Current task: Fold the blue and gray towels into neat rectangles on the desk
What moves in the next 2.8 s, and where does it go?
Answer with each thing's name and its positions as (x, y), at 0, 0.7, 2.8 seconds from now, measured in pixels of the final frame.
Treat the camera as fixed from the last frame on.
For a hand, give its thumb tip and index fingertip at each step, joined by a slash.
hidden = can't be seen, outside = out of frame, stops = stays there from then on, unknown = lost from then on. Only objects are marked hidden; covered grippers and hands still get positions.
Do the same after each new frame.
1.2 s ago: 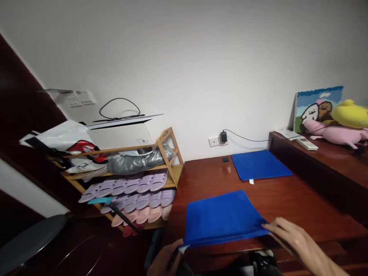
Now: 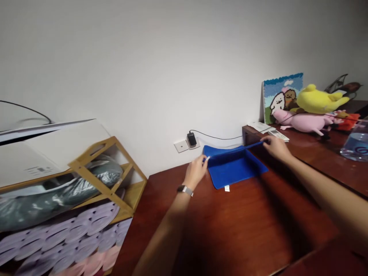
blue towel: (231, 152) (234, 167) (235, 202)
left hand: (207, 162)/(208, 161) (219, 191)/(221, 185) (204, 241)/(203, 227)
right hand: (264, 145)/(261, 143) (263, 178)/(258, 171) (282, 219)/(276, 205)

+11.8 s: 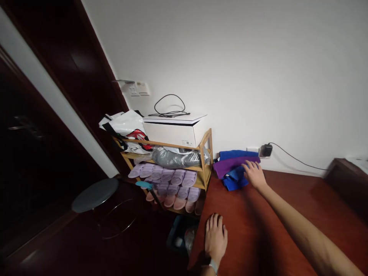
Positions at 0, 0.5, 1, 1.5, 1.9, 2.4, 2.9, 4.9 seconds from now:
long blue towel: hidden (240, 169) (239, 170) (243, 160) (259, 247) (253, 234) (257, 238) (275, 232)
left hand: (220, 227)/(222, 216) (222, 226)/(221, 216) (222, 228)/(221, 217) (222, 228)/(221, 217) (220, 224)/(222, 215) (252, 275)/(252, 259) (222, 256)/(224, 255) (212, 242)/(209, 239)
right hand: (246, 174)/(241, 167) (236, 182)/(233, 178) (233, 181)/(234, 178) (250, 144)/(248, 144) (272, 228)/(275, 222) (277, 272)/(272, 265) outside outside

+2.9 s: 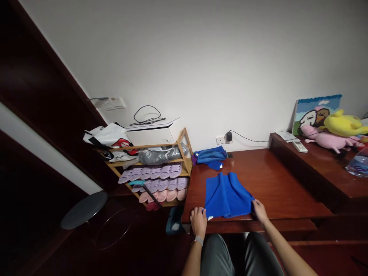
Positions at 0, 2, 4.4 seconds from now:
long blue towel: (228, 196) (238, 188) (241, 200)
left hand: (203, 210)/(205, 209) (195, 203)/(193, 203) (179, 177)/(181, 174)
right hand: (253, 197)/(251, 201) (293, 199)/(293, 198) (265, 196)/(265, 191)

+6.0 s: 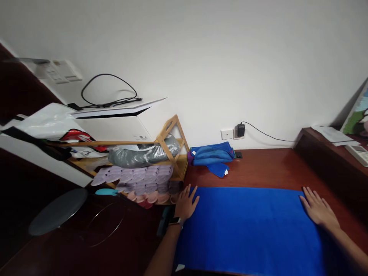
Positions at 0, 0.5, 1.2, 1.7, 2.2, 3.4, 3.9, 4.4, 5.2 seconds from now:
left hand: (197, 196)/(196, 187) (198, 197)/(196, 186) (197, 195)/(195, 185) (196, 195)/(194, 185) (196, 195)/(193, 184) (200, 213)/(201, 200) (203, 223)/(204, 208) (196, 220)/(198, 208) (199, 201)/(199, 190)
right hand: (302, 199)/(305, 188) (257, 191)/(258, 180) (295, 200)/(295, 189) (301, 198)/(302, 189) (205, 202)/(206, 190) (234, 214)/(234, 199) (272, 234)/(267, 216) (345, 257)/(348, 231) (269, 200)/(270, 188)

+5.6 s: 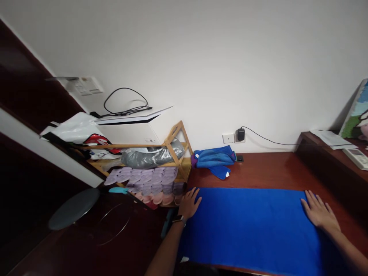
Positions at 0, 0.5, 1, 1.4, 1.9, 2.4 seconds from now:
right hand: (302, 201)/(306, 192) (252, 193)/(254, 183) (256, 198)/(257, 188) (300, 199)/(302, 190) (274, 193)/(277, 184) (236, 200)/(238, 189)

